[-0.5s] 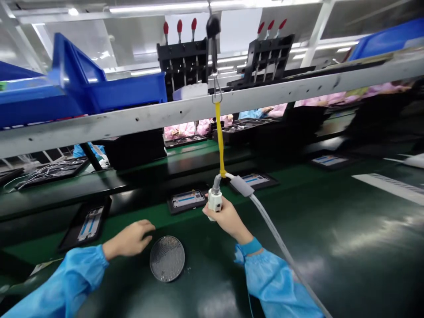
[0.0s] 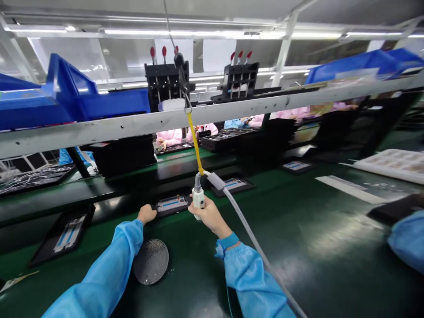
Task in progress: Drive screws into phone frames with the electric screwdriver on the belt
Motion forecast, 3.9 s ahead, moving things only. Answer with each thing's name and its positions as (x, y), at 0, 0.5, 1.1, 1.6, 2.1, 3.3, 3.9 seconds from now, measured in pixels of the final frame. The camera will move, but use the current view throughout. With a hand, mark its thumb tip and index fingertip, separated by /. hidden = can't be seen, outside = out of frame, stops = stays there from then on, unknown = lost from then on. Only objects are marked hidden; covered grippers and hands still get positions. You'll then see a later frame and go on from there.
white electric screwdriver: (198, 198) (210, 195) (195, 206) (154, 228) (146, 234) (135, 276) (135, 277)
black tray: (172, 205) (146, 239) outside outside stops
phone frame with blue strips: (172, 204) (140, 240) outside outside stops
left hand: (160, 209)/(157, 207) (113, 253)/(105, 261) outside outside outside outside outside
right hand: (189, 206)/(191, 201) (197, 203)/(201, 197) (182, 214)/(188, 207) (142, 239)/(144, 229) (135, 247)/(137, 239) (133, 295)/(128, 275) (133, 297)/(129, 278)

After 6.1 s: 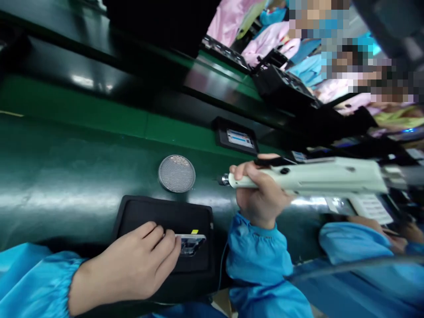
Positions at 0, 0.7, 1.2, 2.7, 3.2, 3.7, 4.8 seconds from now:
white electric screwdriver: (311, 178) (332, 173) (332, 170) (274, 157) (279, 157) (304, 162) hidden
black tray: (164, 237) (164, 237) (164, 237) (164, 237) (153, 184) (143, 141) hidden
phone frame with blue strips: (179, 244) (194, 269) (193, 269) (224, 232) (189, 184) (156, 139) hidden
black tray: (237, 138) (237, 138) (237, 138) (237, 138) (237, 138) (237, 138) (211, 124)
phone frame with blue strips: (240, 139) (240, 139) (240, 139) (240, 139) (240, 139) (240, 139) (214, 123)
left hand: (167, 255)/(179, 240) (173, 279)/(182, 269) (171, 275)/(188, 265) unknown
right hand: (250, 167)/(262, 163) (264, 166)/(279, 157) (261, 163)/(272, 159) (246, 155)/(255, 157) (254, 155)/(258, 152) (268, 153)/(275, 151) unknown

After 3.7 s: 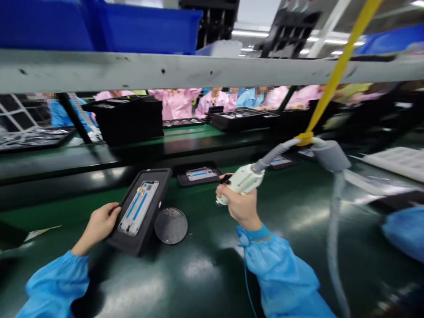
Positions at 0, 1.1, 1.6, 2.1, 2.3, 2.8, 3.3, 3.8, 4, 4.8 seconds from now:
white electric screwdriver: (242, 182) hidden (240, 162) (243, 173) (230, 182) (171, 199) (170, 201) (169, 202) (183, 198) (187, 235)
black tray: (140, 209) hidden hidden (105, 191) stops
phone frame with blue strips: (138, 208) hidden hidden (107, 189) stops
black tray: (199, 175) (190, 175) (186, 216) (177, 302) (174, 307) stops
phone frame with blue strips: (200, 174) (191, 173) (188, 213) (180, 301) (181, 292) stops
left hand: (120, 205)/(116, 205) (178, 183)/(175, 183) unknown

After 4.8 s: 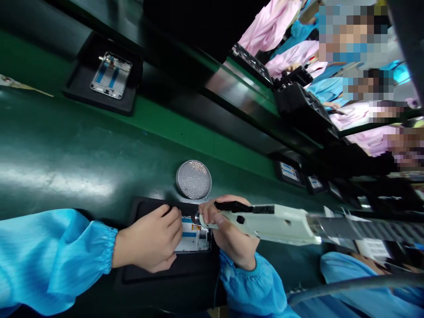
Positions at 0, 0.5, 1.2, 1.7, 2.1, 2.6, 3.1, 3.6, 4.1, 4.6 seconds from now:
white electric screwdriver: (265, 223) (262, 229) (263, 227) (257, 224) (254, 223) (249, 221) (245, 225) (241, 229) (243, 231) (234, 225)
left hand: (177, 252)/(180, 224) (179, 252)/(180, 227) (182, 254)/(179, 230) (179, 255)/(185, 232) (181, 257)/(185, 238) stops
right hand: (215, 214)/(221, 201) (211, 215)/(218, 207) (237, 224)/(227, 197) unknown

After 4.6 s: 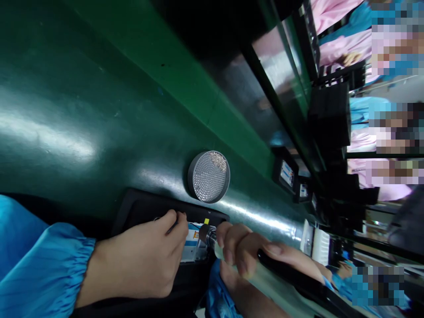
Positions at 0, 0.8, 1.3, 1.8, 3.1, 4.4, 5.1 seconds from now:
white electric screwdriver: (288, 286) (289, 286) (286, 287) (354, 296) outside outside (419, 236)
black tray: (166, 246) (166, 246) (166, 246) (166, 246) (166, 246) (166, 246) (156, 227)
phone frame with blue strips: (185, 242) (185, 242) (185, 242) (185, 242) (199, 286) (189, 270) (160, 214)
left hand: (173, 263)/(181, 243) (171, 263)/(180, 244) (172, 264)/(181, 243) (172, 260)/(182, 236) outside/(203, 299) (196, 306)/(215, 290) (180, 199)/(169, 196)
right hand: (290, 277)/(262, 265) (249, 264)/(266, 258) (245, 261)/(260, 257) (290, 256)/(325, 248) (384, 211)/(408, 220) (390, 204)/(394, 210) (372, 203)/(377, 205)

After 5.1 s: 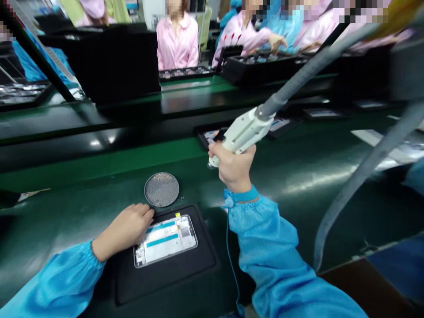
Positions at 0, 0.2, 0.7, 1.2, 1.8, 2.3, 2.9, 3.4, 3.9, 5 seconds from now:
white electric screwdriver: (243, 135) (250, 134) (240, 139) (233, 134) (237, 126) (248, 124) (230, 140) (162, 163) (157, 171) (172, 206)
black tray: (166, 252) (167, 249) (113, 144) (105, 153) stops
phone frame with blue strips: (166, 240) (164, 245) (110, 139) (103, 149) stops
black tray: (213, 137) (213, 137) (213, 137) (213, 137) (198, 139) (157, 191) (166, 251) stops
phone frame with blue strips: (213, 137) (213, 137) (213, 137) (213, 137) (199, 136) (151, 189) (154, 253) (145, 245) stops
left hand: (151, 217)/(151, 221) (144, 217)/(147, 221) (101, 147)/(96, 146) (144, 150)/(142, 145) (185, 153)/(183, 147) (118, 226)/(118, 215) (161, 273)/(163, 262) (172, 282)/(173, 243) (174, 279)/(174, 246) (169, 266)/(165, 237)
right hand: (211, 143)/(215, 142) (217, 140)/(222, 144) (214, 143)/(220, 146) (212, 137)/(215, 140) (219, 132)/(223, 133) (226, 131)/(230, 127) (204, 146)/(212, 140) (145, 175)/(148, 166) (143, 180)/(144, 168) (153, 218)/(150, 206)

